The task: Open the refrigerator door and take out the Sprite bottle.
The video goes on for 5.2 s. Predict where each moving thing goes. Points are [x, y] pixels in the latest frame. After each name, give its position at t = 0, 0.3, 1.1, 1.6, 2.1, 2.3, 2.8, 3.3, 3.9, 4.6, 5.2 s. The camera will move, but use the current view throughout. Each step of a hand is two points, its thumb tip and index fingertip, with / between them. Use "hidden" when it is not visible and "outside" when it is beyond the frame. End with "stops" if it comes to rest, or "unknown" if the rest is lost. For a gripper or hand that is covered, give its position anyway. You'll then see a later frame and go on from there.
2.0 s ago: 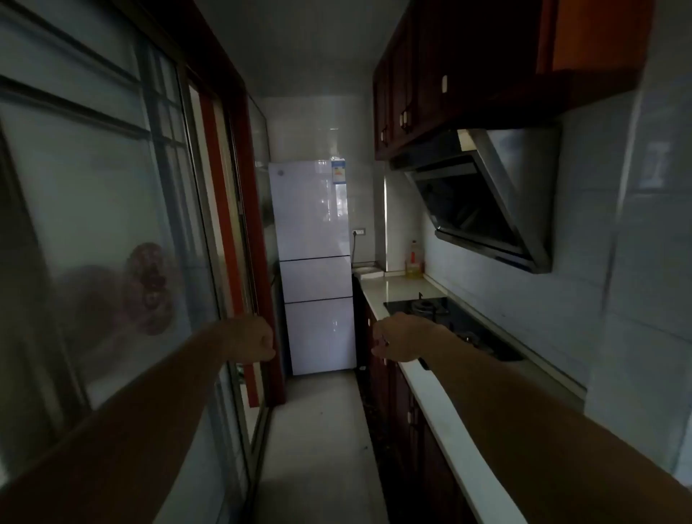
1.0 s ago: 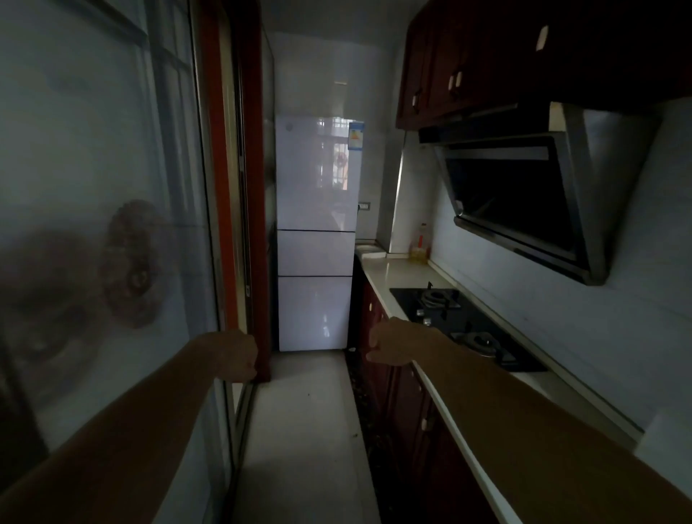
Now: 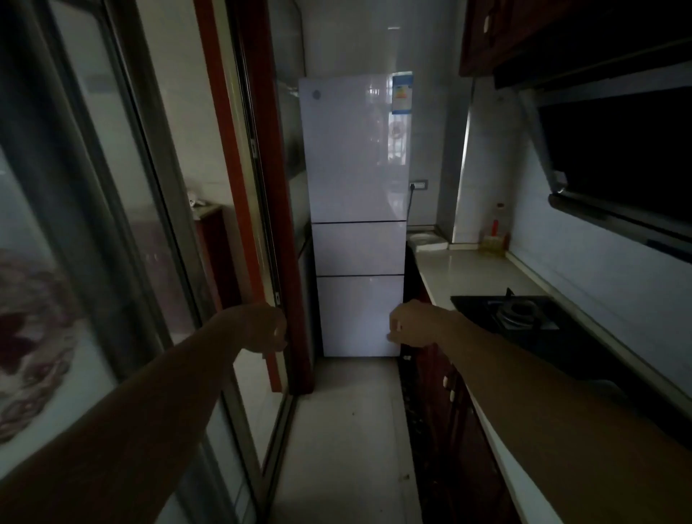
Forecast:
left hand: [282, 342]/[274, 338] [297, 295]/[289, 294] [296, 256]/[295, 256] [319, 229]/[316, 231] [331, 222]/[327, 225] [330, 208]/[327, 211] [336, 192]/[331, 196] [323, 173]/[313, 183] [320, 145]/[306, 141] [314, 146]/[307, 146] [313, 148]/[307, 150]
right hand: [390, 336]/[408, 340] [383, 294]/[399, 294] [353, 249]/[360, 250] [367, 225]/[371, 227] [375, 221]/[379, 223] [373, 203]/[378, 205] [351, 183]/[352, 184] [322, 161]/[320, 157] [300, 139]/[300, 131] [298, 146]/[303, 141] [298, 143]/[304, 143]

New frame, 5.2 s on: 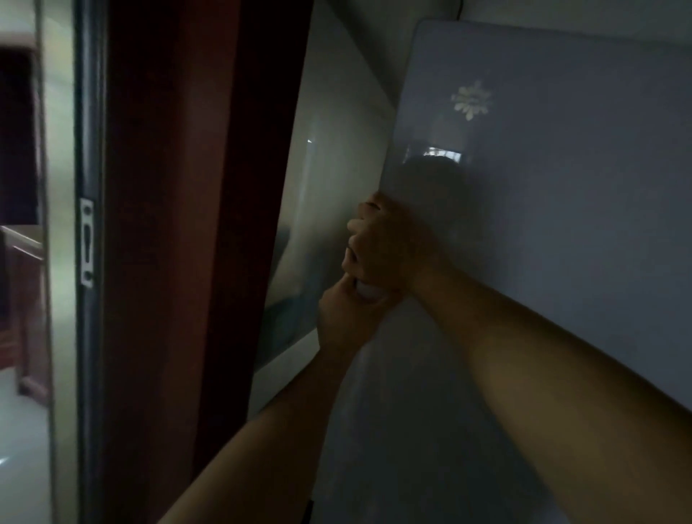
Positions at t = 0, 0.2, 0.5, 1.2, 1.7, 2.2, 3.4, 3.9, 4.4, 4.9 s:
white upper refrigerator door: [541, 308] [544, 316] [589, 371] outside outside hidden hidden hidden hidden hidden
left hand: [397, 285]/[375, 280] [409, 292]/[375, 289] [421, 336]/[370, 317] outside unknown
right hand: [351, 253]/[370, 257] [352, 252]/[371, 260] [346, 260]/[372, 279] [619, 460]/[632, 500] unknown

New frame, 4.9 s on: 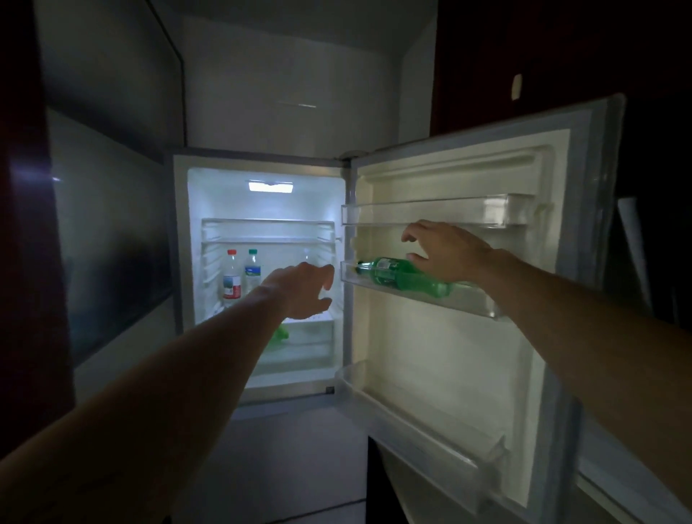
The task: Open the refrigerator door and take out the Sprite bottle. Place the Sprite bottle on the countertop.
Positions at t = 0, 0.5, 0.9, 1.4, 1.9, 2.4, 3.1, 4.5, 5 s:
green Sprite bottle with yellow cap: [403, 276] [403, 276] [420, 280] [415, 265] [391, 225] [371, 227] [432, 301] hidden hidden
left hand: [331, 297]/[324, 283] [336, 292]/[331, 285] [346, 275]/[343, 260] [354, 278]/[346, 259] [357, 273]/[348, 251] [355, 254]/[339, 205] [394, 345]/[380, 275] unknown
right hand: [408, 253]/[404, 236] [370, 263]/[376, 240] [369, 263]/[395, 259] [364, 259]/[395, 256] [347, 233]/[368, 214] [355, 198]/[357, 208] [399, 268]/[399, 276] unknown

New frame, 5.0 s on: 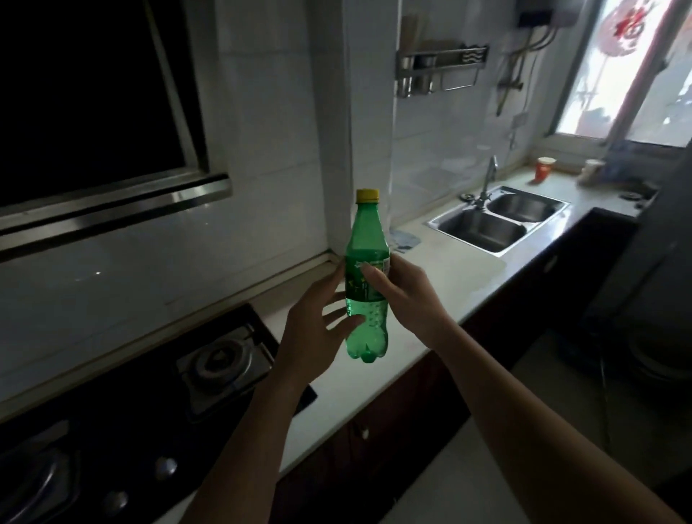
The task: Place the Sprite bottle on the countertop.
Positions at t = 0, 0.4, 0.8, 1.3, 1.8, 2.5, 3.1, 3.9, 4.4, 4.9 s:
green Sprite bottle with yellow cap: [368, 279] [449, 255] [455, 231] [447, 204] [412, 207] [361, 234] [346, 238] [346, 251] [353, 244] [353, 244]
left hand: [360, 314]/[348, 263] [439, 289]/[426, 244] [445, 258]/[436, 221] [439, 226]/[431, 196] [407, 234]/[397, 213] [361, 260]/[345, 240] [348, 257]/[332, 241] [345, 268]/[332, 265] [345, 259]/[339, 256] [346, 248]/[344, 244]
right hand: [363, 267]/[363, 270] [444, 250]/[437, 248] [451, 228]/[445, 229] [445, 200]/[440, 202] [409, 205]/[402, 210] [362, 234]/[358, 238] [346, 246]/[344, 240] [349, 259]/[348, 247] [356, 246]/[354, 244] [370, 226]/[363, 224]

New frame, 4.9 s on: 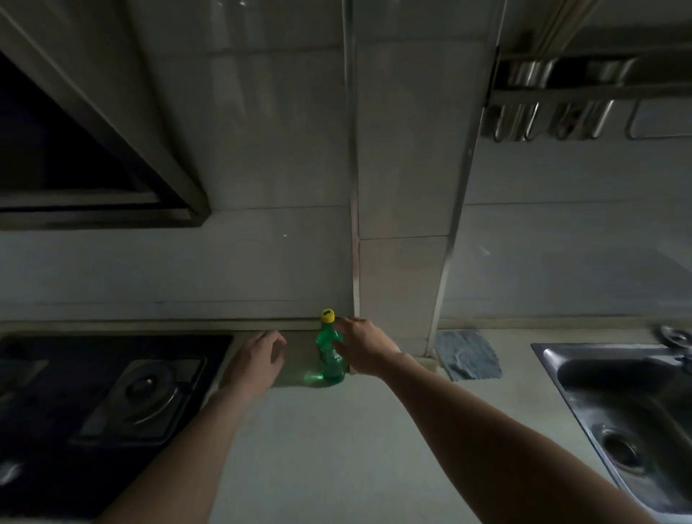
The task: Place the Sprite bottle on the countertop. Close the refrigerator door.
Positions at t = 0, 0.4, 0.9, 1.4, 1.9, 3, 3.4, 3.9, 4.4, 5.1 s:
left hand: [279, 355]/[282, 348] [168, 411]/[169, 410] unknown
right hand: [334, 340]/[334, 329] [249, 369]/[248, 349] outside unknown

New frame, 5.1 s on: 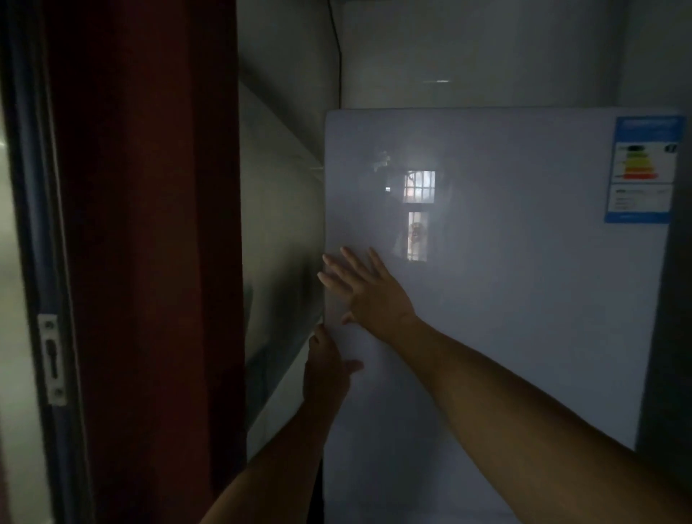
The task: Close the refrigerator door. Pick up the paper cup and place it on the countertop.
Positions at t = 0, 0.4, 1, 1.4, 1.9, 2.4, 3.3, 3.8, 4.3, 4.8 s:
white upper refrigerator door: [487, 324] [482, 304] [488, 302] [501, 319] [501, 319] [501, 319] [501, 319] hidden hidden hidden
left hand: [368, 364]/[326, 327] [359, 357]/[321, 320] [361, 361]/[324, 321] [350, 362]/[332, 352] [446, 457]/[438, 436] [557, 488]/[551, 460] unknown
right hand: [349, 322]/[328, 270] [347, 314]/[329, 267] [344, 312]/[333, 266] [389, 353]/[399, 328] [528, 433]/[526, 402] [676, 508]/[676, 472] unknown

